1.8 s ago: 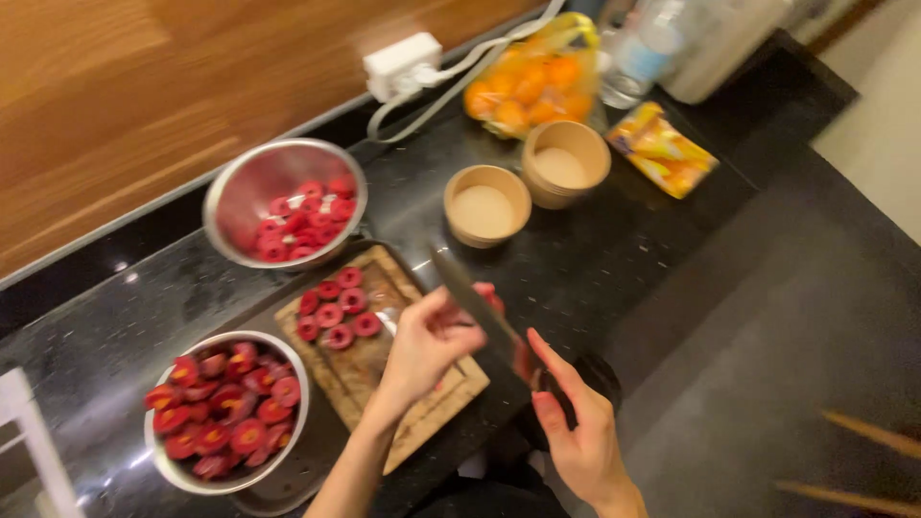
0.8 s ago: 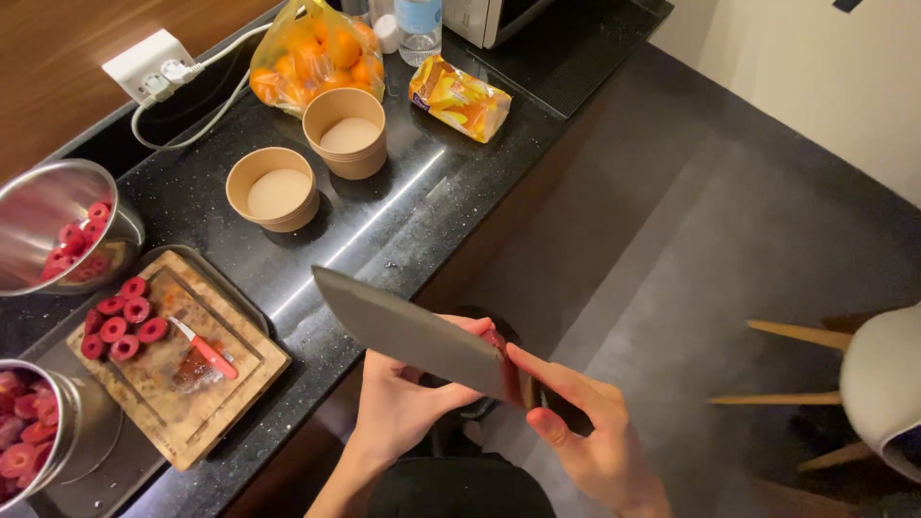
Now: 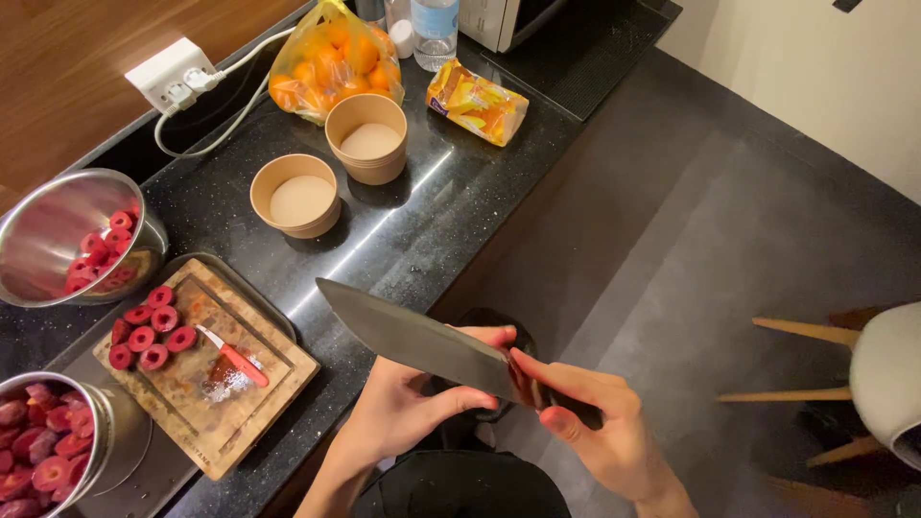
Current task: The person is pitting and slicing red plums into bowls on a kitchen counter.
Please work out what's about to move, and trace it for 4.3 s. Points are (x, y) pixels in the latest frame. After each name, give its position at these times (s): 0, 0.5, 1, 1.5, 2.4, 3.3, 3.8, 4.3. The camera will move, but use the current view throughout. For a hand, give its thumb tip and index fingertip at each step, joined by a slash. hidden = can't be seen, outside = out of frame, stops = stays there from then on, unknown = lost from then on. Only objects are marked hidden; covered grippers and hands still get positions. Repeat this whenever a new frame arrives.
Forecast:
large kitchen knife: (443, 353) (419, 362) (434, 362) (445, 356) (444, 353) (439, 367) (430, 376) (437, 345)
pitted red plum: (504, 357) (491, 336) (496, 350) (495, 382) (499, 359) (502, 359) (504, 358) (510, 347)
left hand: (494, 404)/(502, 346) (493, 369)/(490, 315) (486, 377)/(483, 329) (488, 403)/(498, 349) (487, 392)/(498, 332) (488, 384)/(510, 333) (492, 381)/(504, 337) (501, 386)/(489, 332)
right hand: (541, 417)/(524, 358) (516, 416)/(518, 342) (532, 426)/(526, 347) (552, 422)/(526, 362) (541, 426)/(523, 351) (541, 428)/(528, 351) (529, 431)/(530, 359) (540, 410)/(533, 343)

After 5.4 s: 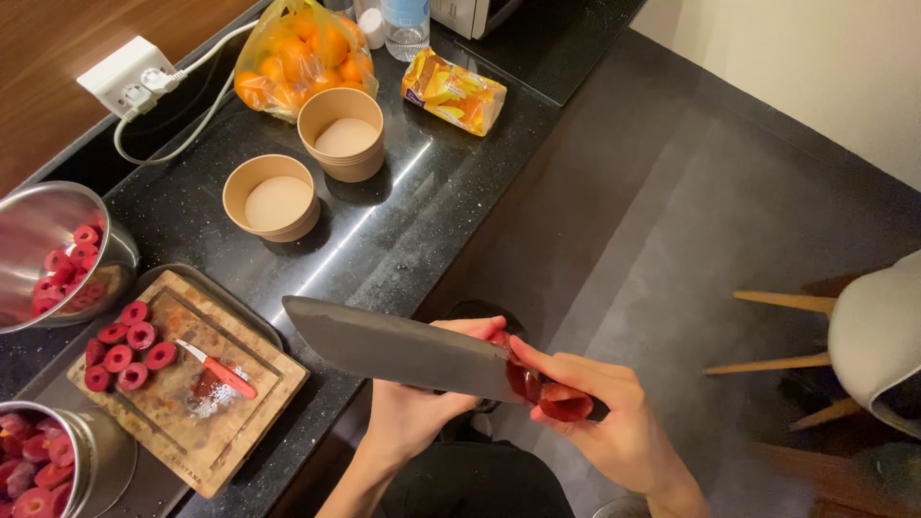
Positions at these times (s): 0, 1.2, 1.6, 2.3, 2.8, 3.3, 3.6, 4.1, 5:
large kitchen knife: (424, 357) (429, 349) (436, 331) (449, 345) (563, 287) (543, 337) (517, 266) (413, 245) (341, 309)
pitted red plum: (499, 345) (501, 342) (502, 336) (518, 347) (524, 354) (363, 377) (41, 326) hidden hidden
pitted red plum: (134, 312) (134, 312) (134, 312) (134, 312) (134, 312) (134, 312) (134, 312) (226, 306) (413, 294)
left hand: (490, 383)/(485, 327) (486, 380)/(492, 327) (489, 376)/(494, 345) (505, 379)/(504, 333) (525, 380)/(520, 331) (345, 385)/(358, 359) (66, 317)/(38, 316) (191, 266)/(173, 274) (392, 289)/(407, 282)
right hand: (531, 419)/(521, 339) (526, 407)/(526, 338) (531, 397)/(528, 336) (537, 414)/(540, 340) (592, 385)/(561, 330) (547, 344)/(566, 326) (535, 329)/(546, 275) (414, 303)/(438, 257) (416, 360)/(425, 292)

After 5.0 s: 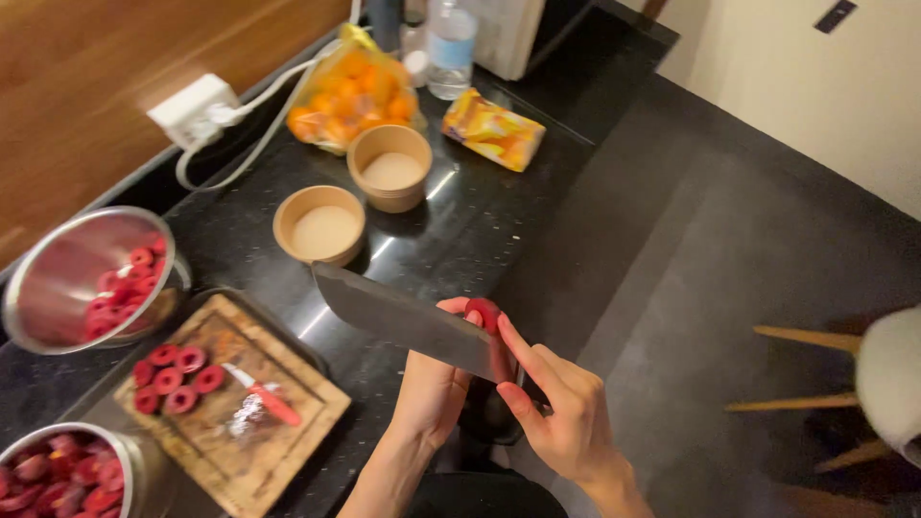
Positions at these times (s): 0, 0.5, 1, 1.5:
large kitchen knife: (429, 331) (567, 359) (546, 390) (500, 391)
pitted red plum: (482, 317) (575, 352) (572, 375) (552, 413)
left hand: (469, 312)/(478, 305) (586, 367)/(585, 344) (578, 396)/(581, 360) (552, 410)/(571, 379)
right hand: (499, 380)/(508, 316) (646, 422)/(635, 360) (653, 450)/(620, 375) (620, 444)/(583, 394)

